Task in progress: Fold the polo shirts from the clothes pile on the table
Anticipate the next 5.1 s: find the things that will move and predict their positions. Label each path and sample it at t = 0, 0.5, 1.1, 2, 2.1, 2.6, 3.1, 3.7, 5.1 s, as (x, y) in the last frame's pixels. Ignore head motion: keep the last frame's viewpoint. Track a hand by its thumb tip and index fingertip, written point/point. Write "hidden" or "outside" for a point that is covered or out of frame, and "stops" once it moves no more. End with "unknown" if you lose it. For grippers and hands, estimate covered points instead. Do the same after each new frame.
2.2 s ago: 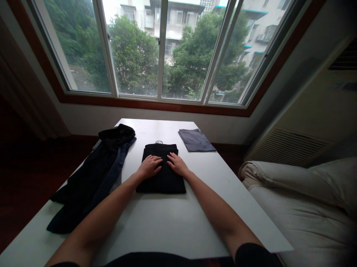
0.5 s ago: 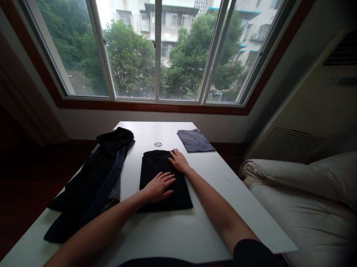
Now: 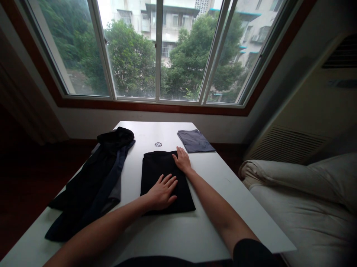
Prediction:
folded black shirt: (166, 181) (167, 191) (167, 191) (167, 191) (167, 191) (165, 190) (165, 187) (166, 187) (173, 171)
left hand: (177, 198)/(180, 183) (172, 182)/(175, 175) (150, 164)/(148, 159) (148, 162)/(145, 156) (147, 162)/(147, 156) (146, 162)/(142, 154) (146, 161)/(145, 155) (148, 158)/(146, 159) (160, 144)/(162, 145)
right hand: (174, 156)/(177, 148) (173, 159)/(173, 153) (173, 157)/(173, 154) (174, 156)/(177, 158) (175, 156)/(176, 158) (174, 158)/(179, 161) (173, 158)/(174, 159) (172, 157)/(171, 155) (188, 145)/(184, 147)

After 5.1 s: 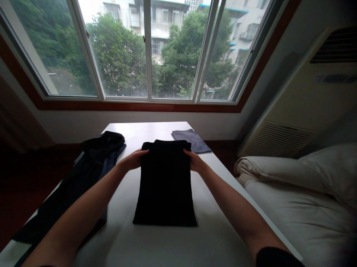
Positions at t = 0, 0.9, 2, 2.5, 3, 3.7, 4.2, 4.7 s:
folded black shirt: (166, 182) (177, 154) (194, 139) (189, 139) (188, 141) (188, 143) stops
left hand: (150, 151)/(153, 152) (161, 127)/(166, 132) (180, 126)/(175, 123) (188, 155)/(190, 153) (186, 156)/(188, 156) (184, 162)/(186, 159) (183, 163)/(186, 158) (189, 168)/(189, 160)
right hand: (181, 149)/(178, 152) (194, 128)/(189, 131) (199, 126)/(205, 123) (193, 141)/(194, 138) (195, 142)/(196, 140) (193, 140)/(197, 139) (180, 141)/(183, 138) (177, 138)/(178, 135)

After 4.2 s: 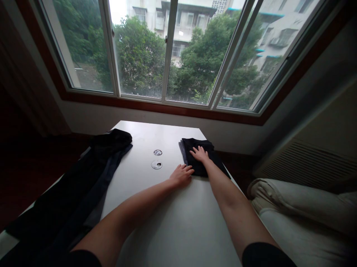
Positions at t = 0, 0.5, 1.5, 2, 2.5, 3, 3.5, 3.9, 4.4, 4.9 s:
black polo with striped sleeve: (75, 182) (75, 182) (75, 182) (78, 179) (91, 188) (107, 199) (118, 206) (125, 196) (134, 219) (149, 230)
left hand: (191, 178)/(195, 172) (197, 186)/(198, 175) (174, 183)/(176, 180) (102, 152)/(96, 146) unknown
right hand: (191, 150)/(194, 147) (187, 146)/(189, 143) (186, 167)/(192, 161) (191, 161)/(195, 157) (184, 166)/(182, 166) (177, 167)/(175, 168) (153, 184)/(154, 169) (165, 174)/(162, 167) (184, 165)/(184, 165) (178, 165)/(181, 160)

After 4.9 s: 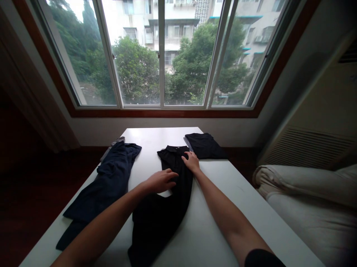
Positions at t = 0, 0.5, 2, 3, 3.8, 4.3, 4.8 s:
black polo with striped sleeve: (167, 204) (168, 204) (175, 190) (170, 193) (173, 195) (169, 195) (169, 196)
left hand: (175, 186)/(180, 177) (169, 179)/(169, 167) (165, 223)/(177, 209) (138, 179)/(139, 178) (154, 208)/(155, 212) (122, 202)/(126, 208) (132, 235)/(146, 218)
right hand: (183, 156)/(185, 153) (176, 163)/(180, 163) (168, 158)/(168, 153) (178, 209)/(178, 204) (192, 190)/(197, 193) (214, 189)/(217, 192) (200, 226)/(194, 218)

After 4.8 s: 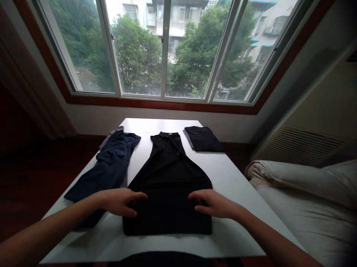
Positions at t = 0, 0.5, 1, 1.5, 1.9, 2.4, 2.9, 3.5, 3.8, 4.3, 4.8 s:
black polo with striped sleeve: (168, 183) (170, 186) (169, 186) (168, 183) (168, 182) (168, 182) (167, 182) (166, 181) (166, 180) (165, 178) (164, 173)
navy and gray shirt pile: (104, 173) (104, 173) (104, 173) (104, 173) (102, 166) (101, 164) (104, 162) stops
left hand: (133, 216)/(147, 202) (147, 201)/(152, 199) (166, 160)/(170, 158) (147, 151)/(144, 145) (133, 148)/(127, 143) (135, 146)/(135, 139) (145, 143)/(142, 138) (126, 138)/(125, 138) (140, 139)/(141, 137) (158, 143)/(155, 139) (158, 139)/(155, 136)
right hand: (198, 210)/(192, 203) (199, 191)/(199, 194) (171, 161)/(167, 156) (180, 152)/(180, 148) (188, 148)/(191, 143) (188, 148)/(191, 146) (190, 143)/(190, 143) (205, 141)/(204, 140) (192, 139)/(192, 138) (172, 143)/(174, 139) (172, 139)/(173, 136)

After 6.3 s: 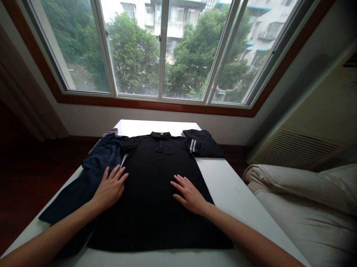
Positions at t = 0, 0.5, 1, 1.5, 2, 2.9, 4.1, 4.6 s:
navy and gray shirt pile: (89, 180) (81, 187) (80, 186) (71, 188) (74, 183) stops
left hand: (123, 186)/(129, 174) (95, 188)/(105, 182) (99, 193)/(98, 172) (87, 198)/(92, 177) (109, 241)/(105, 241) (156, 199)/(159, 194) (196, 171)/(197, 163) (180, 177)/(184, 170)
right hand: (173, 196)/(169, 183) (174, 196)/(169, 184) (174, 197)/(169, 185) (176, 203)/(170, 189) unknown

